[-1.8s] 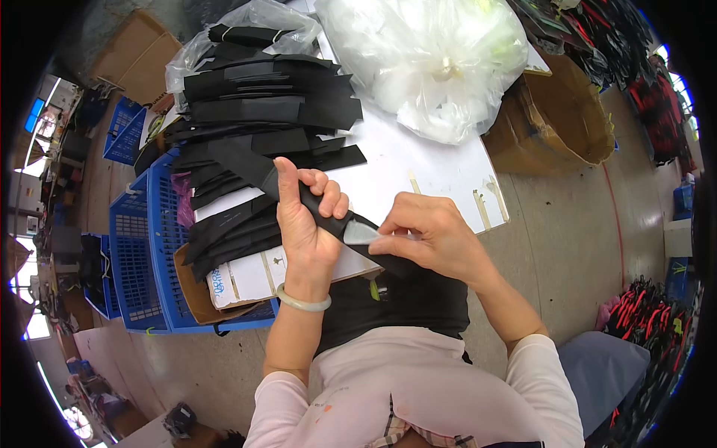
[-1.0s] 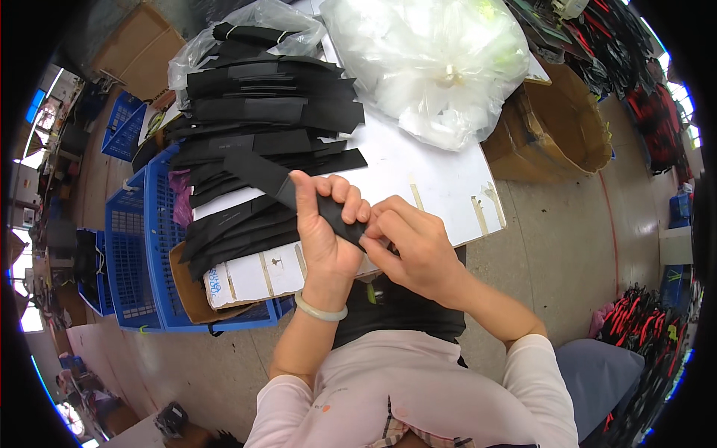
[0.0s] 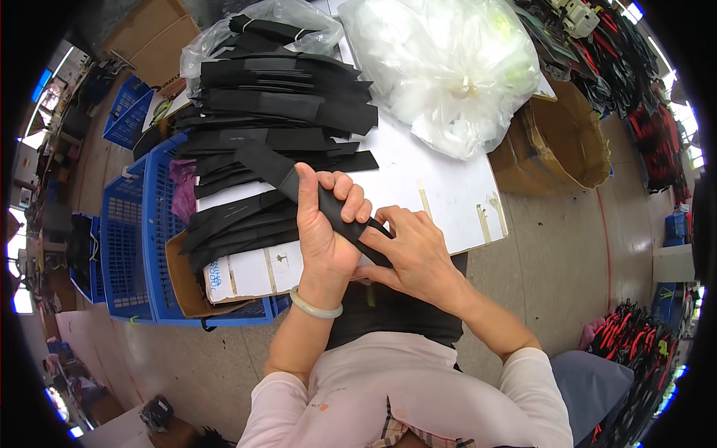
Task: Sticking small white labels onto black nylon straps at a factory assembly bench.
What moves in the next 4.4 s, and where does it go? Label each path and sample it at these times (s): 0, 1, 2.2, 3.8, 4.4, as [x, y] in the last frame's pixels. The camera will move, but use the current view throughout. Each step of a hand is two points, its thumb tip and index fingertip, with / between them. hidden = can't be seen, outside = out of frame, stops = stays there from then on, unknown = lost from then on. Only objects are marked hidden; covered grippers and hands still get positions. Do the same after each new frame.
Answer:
black nylon strap: [326, 202] [331, 233] [399, 244] [393, 249] [385, 250]
small translucent white label: [366, 235] [354, 248] hidden hidden hidden
left hand: [290, 167]/[328, 190] [389, 250]/[380, 254] [392, 286]/[406, 251] [416, 269]/[427, 244] [419, 270]/[424, 244]
right hand: [362, 275]/[362, 236] [374, 271]/[381, 263] [441, 264]/[438, 238] [445, 258]/[444, 239] [442, 255]/[441, 236]

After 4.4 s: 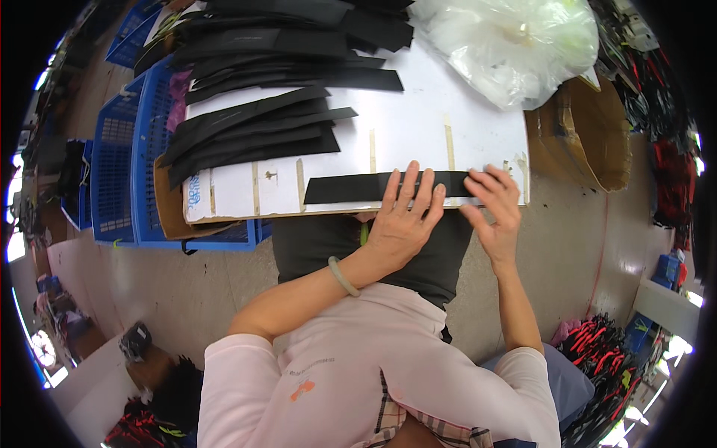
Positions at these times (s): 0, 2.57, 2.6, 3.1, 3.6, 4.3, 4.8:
black nylon strap: [392, 186] [268, 121] [268, 121] [239, 116] stops
black nylon strap: hidden hidden hidden [241, 80] [345, 84] [405, 71] [381, 96]
left hand: [426, 217]/[437, 188] [264, 144]/[258, 131] [268, 143]/[261, 128] [229, 74]/[245, 59] [362, 61]/[384, 72] [404, 43]/[425, 61] [396, 65]/[392, 87]
right hand: [456, 205]/[459, 184] [287, 91]/[294, 82] [279, 70]/[285, 56] [314, 74]/[318, 76] [400, 134]/[401, 144] [425, 139]/[450, 113] [485, 81]/[492, 81]

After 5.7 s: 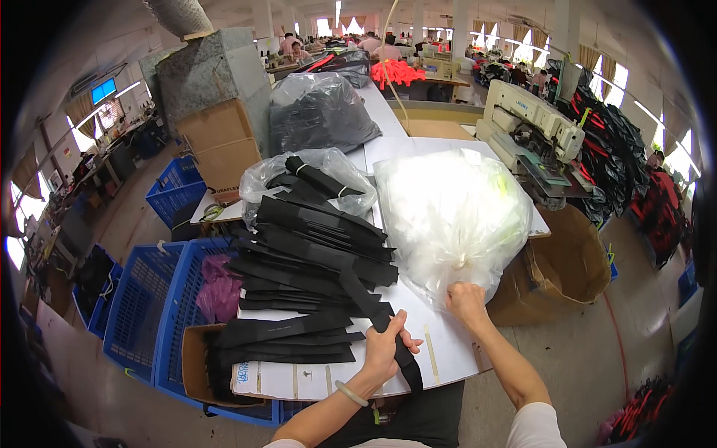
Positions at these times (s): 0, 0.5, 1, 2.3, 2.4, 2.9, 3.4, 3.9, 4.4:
black nylon strap: [381, 319] [384, 321] [433, 281] [385, 314] [382, 319] [368, 338] [371, 338] [367, 337] [361, 335]
small translucent white label: hidden hidden hidden [406, 312] [403, 323] [407, 353] [405, 360] [398, 358] [388, 361]
left hand: [403, 311]/[401, 329] [406, 313]/[405, 329] [448, 272]/[448, 275] [416, 320]/[412, 312] [414, 333]/[409, 325] [358, 302]/[369, 321] [354, 304]/[373, 321] [346, 304]/[365, 326] [350, 305]/[365, 328]
right hand: [451, 298]/[453, 296] [446, 294]/[450, 294] [442, 292]/[445, 291] [426, 325]/[426, 321] [423, 339]/[422, 335] [416, 362]/[422, 354] [406, 366]/[417, 361] [401, 367]/[409, 361] [396, 368]/[401, 360]

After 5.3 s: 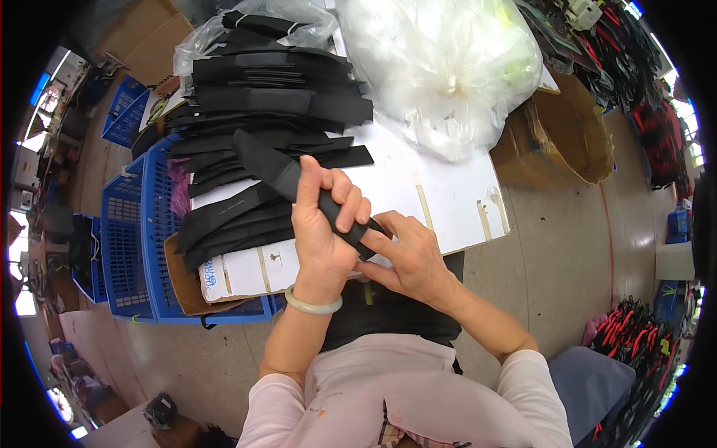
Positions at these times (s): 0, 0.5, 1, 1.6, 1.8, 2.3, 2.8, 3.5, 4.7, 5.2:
black nylon strap: [323, 202] [326, 198] [344, 205] [409, 245] [407, 244] [399, 244] [393, 246] [393, 248] [407, 245] [402, 247]
left hand: [302, 159]/[328, 191] [349, 192]/[386, 214] [360, 206]/[392, 193] [398, 287]/[410, 248] [395, 277]/[408, 244] [404, 269]/[418, 240] [415, 266]/[420, 239] [421, 267]/[425, 237] [412, 271]/[424, 239] [426, 263]/[428, 235]
right hand: [361, 268]/[363, 240] [418, 252]/[426, 231] [415, 250]/[417, 241] [441, 256]/[440, 241] [443, 267]/[443, 243] [444, 260]/[439, 245] [447, 258]/[440, 244] [363, 266]/[360, 250] [445, 236]/[446, 225] [350, 260]/[345, 249]

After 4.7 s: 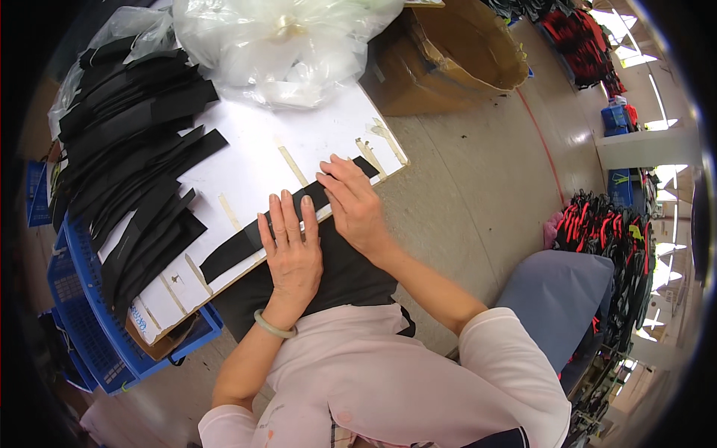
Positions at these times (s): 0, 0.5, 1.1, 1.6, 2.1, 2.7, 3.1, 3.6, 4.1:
black nylon strap: [291, 213] [290, 215] [280, 220] [288, 214] [285, 217] [287, 213] [283, 224] [142, 237] [145, 250]
left hand: [312, 237]/[306, 200] [322, 223]/[311, 194] [324, 228]/[310, 194] [315, 236]/[308, 201] [310, 235]/[305, 201] [306, 238]/[305, 199] [314, 232]/[309, 200] [160, 250]/[142, 225] [161, 247]/[141, 232]
right hand: [328, 188]/[324, 176] [240, 253]/[229, 245] [224, 260]/[225, 253] [226, 241]/[223, 234] [327, 198]/[326, 185] [331, 184]/[341, 168] [338, 173]/[350, 162] [333, 137]/[339, 135] [133, 175]/[132, 168]

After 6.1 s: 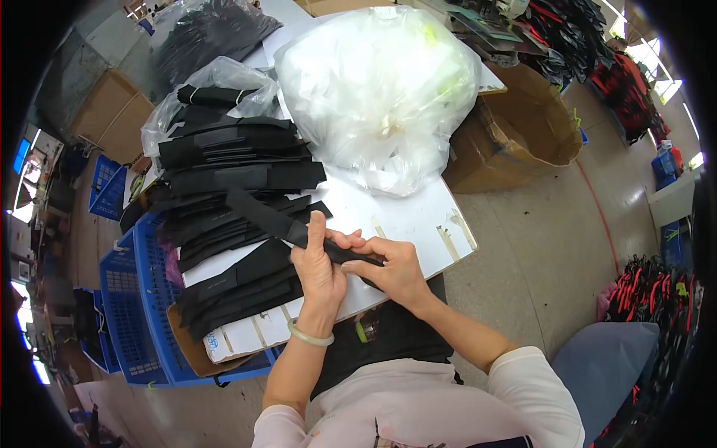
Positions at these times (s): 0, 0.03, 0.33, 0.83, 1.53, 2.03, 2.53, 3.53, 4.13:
black nylon strap: [303, 235] [301, 235] [309, 246] [327, 237] [298, 250] [283, 257] [292, 268] [280, 270] [280, 268]
small translucent white label: hidden hidden hidden hidden [349, 260] [326, 258] [333, 281] [325, 280] hidden
left hand: [311, 214]/[324, 230] [306, 212]/[321, 232] [292, 214]/[308, 238] [331, 209]/[340, 231] [338, 243]/[341, 244] [314, 242]/[320, 248] [261, 228]/[286, 240] [243, 239]/[270, 255] [246, 238]/[272, 251]
right hand: [351, 261]/[355, 244] [354, 256]/[356, 242] [397, 154]/[381, 146] [405, 160]/[405, 159] [352, 264]/[356, 256] [330, 268]/[334, 249] [337, 288]/[356, 281] [337, 290]/[343, 283] [329, 308]/[318, 285]

